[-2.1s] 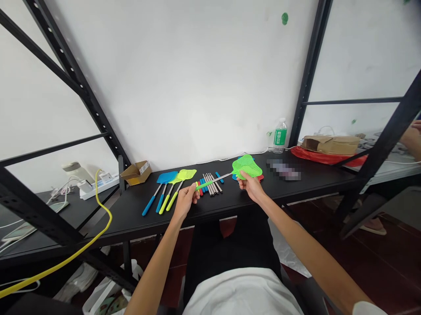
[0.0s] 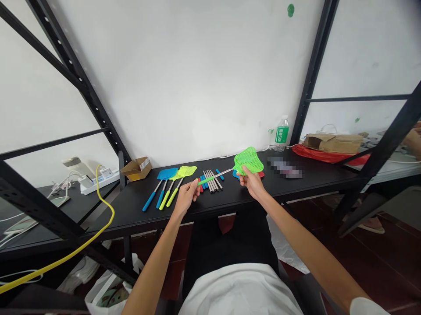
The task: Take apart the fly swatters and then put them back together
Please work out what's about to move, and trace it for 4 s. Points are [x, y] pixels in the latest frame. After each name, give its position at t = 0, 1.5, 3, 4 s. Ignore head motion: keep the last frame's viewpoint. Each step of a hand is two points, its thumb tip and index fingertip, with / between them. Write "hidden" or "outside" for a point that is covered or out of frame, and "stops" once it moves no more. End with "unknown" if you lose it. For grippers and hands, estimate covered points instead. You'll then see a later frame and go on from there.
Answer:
green fly swatter: [232, 170] [230, 170] [230, 172] [223, 176]
left hand: [197, 180]/[200, 192] [196, 180]/[198, 193] [201, 183]/[197, 195] [208, 190]/[209, 189]
right hand: [242, 167]/[240, 174] [241, 168]/[240, 173] [239, 170]/[238, 177] [235, 172]/[232, 182]

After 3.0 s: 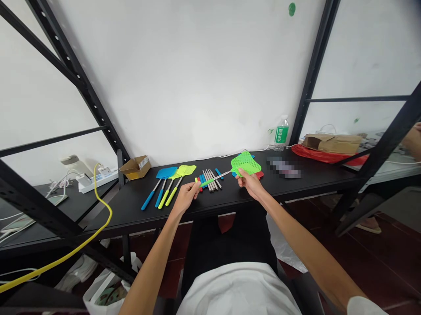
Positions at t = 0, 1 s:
left hand: [201, 182]/[196, 195] [208, 189]/[209, 188]

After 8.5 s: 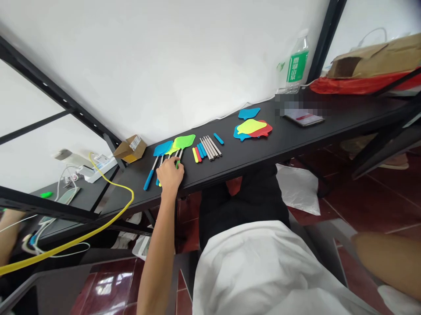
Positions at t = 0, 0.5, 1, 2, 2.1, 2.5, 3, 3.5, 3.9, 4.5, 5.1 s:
yellow swatter handle: [195, 155] [195, 155] [195, 155] [190, 154] [188, 153] [184, 157] [188, 154] [189, 154] [195, 156] [204, 158] [196, 152]
metal swatter rod: [214, 145] [214, 145] [214, 145] [216, 146] [219, 146] [227, 138] [219, 142] [218, 146] [218, 148] [221, 151] [213, 141]
left hand: [178, 164]/[179, 160] [184, 159]/[186, 156] [192, 163]/[195, 160] [184, 162]/[189, 160] [181, 162]/[187, 159] [170, 160]/[176, 153] [177, 158]/[183, 152] [179, 158]/[184, 151] [185, 160]/[189, 153] [195, 162]/[198, 155] [187, 158]/[190, 161]

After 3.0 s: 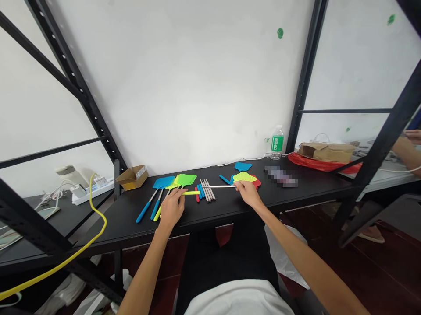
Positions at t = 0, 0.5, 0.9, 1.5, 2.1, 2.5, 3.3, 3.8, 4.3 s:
yellow swatter handle: [189, 192] [191, 192] [195, 195] [203, 199] [197, 192] [197, 192] [194, 189] stops
metal swatter rod: [218, 186] [217, 189] [217, 192] [219, 195] [214, 185] stops
left hand: [183, 195]/[189, 190] [184, 195]/[189, 189] [189, 198]/[193, 192] [198, 201]/[201, 195] [193, 196]/[194, 199] [193, 196]/[194, 200] [190, 194]/[192, 193] stops
right hand: [236, 181]/[234, 189] [235, 183]/[232, 191] [230, 187]/[229, 191] [225, 195]/[225, 194] [233, 186]/[230, 186] [244, 184]/[245, 185] [241, 178]/[241, 177] [238, 182]/[240, 181] [238, 183]/[240, 182]

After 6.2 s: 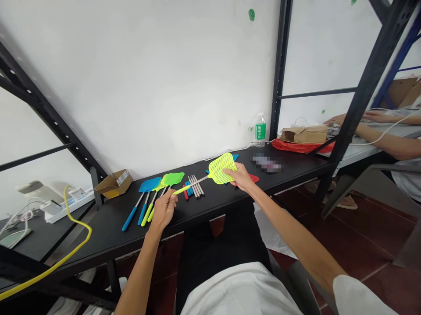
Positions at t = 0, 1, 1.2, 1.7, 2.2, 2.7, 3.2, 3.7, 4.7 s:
yellow swatter handle: [181, 190] [181, 195] [177, 201] [162, 212] [130, 237] [113, 256] [119, 253] [98, 265] [97, 276]
metal swatter rod: [199, 181] [198, 185] [194, 192] [187, 191] [185, 204] [185, 218] [180, 220] [178, 236] hidden
yellow perforated swatter head: [222, 169] [222, 173] [216, 176] [212, 174] [218, 183] [223, 193] [219, 190] [240, 224] [249, 205]
left hand: [176, 194]/[178, 201] [180, 197]/[182, 194] [182, 199]/[185, 194] [184, 197]/[191, 187] [193, 209]/[192, 201] [193, 220]/[194, 215] [193, 220]/[190, 227] [188, 233]/[184, 232] [191, 241]/[189, 236]
right hand: [223, 171]/[223, 170] [223, 170]/[224, 174] [217, 175]/[218, 178] [213, 176]/[209, 178] [219, 189]/[217, 187] [223, 197]/[227, 204] [219, 196]/[218, 196] [241, 221]/[220, 227] [237, 222]/[238, 231]

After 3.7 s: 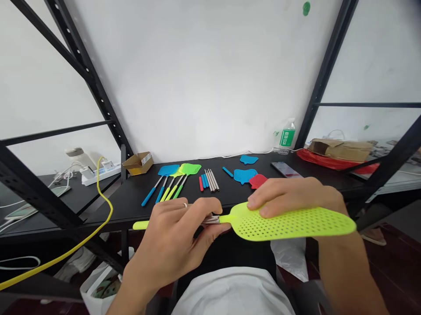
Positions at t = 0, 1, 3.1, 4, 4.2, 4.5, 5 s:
yellow swatter handle: [143, 226] [139, 236] [206, 204] [247, 180] [243, 185] stops
metal swatter rod: [210, 220] hidden [122, 195] [185, 197] stops
yellow perforated swatter head: [289, 222] [290, 206] [227, 211] [262, 180] [258, 183] stops
left hand: [220, 219]/[217, 217] [222, 228]/[218, 223] [79, 193]/[86, 186] [213, 198]/[218, 189] stops
right hand: [290, 219]/[263, 221] [272, 220]/[273, 230] [217, 217]/[224, 218] [257, 179]/[254, 181] [252, 186]/[249, 184] stops

